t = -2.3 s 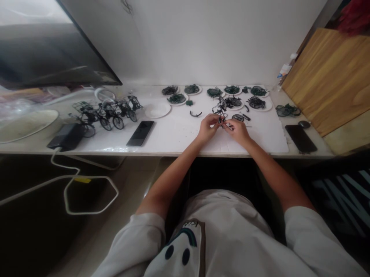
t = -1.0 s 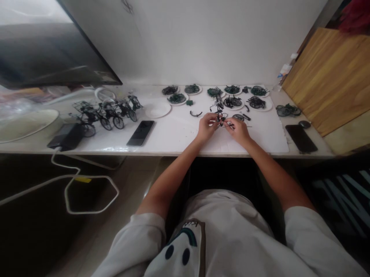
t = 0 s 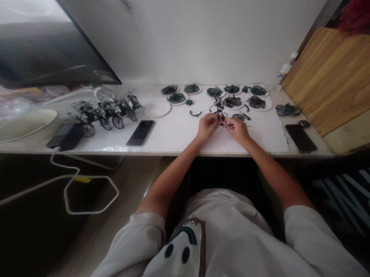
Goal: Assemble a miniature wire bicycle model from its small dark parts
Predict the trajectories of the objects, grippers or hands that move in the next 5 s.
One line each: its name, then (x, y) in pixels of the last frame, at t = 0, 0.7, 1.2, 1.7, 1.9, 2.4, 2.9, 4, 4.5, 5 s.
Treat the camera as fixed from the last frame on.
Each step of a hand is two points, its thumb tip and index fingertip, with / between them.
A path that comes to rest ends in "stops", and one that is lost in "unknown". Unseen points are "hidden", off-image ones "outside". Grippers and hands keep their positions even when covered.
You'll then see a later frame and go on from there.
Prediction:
right hand: (223, 123)/(222, 122) (223, 124)/(221, 123) (223, 124)/(221, 123) (223, 124)/(222, 123) (224, 125)/(222, 123) (230, 119)/(229, 120) (228, 119)/(226, 118) (226, 120)/(228, 126) (226, 122)/(228, 122) (227, 120)/(229, 126)

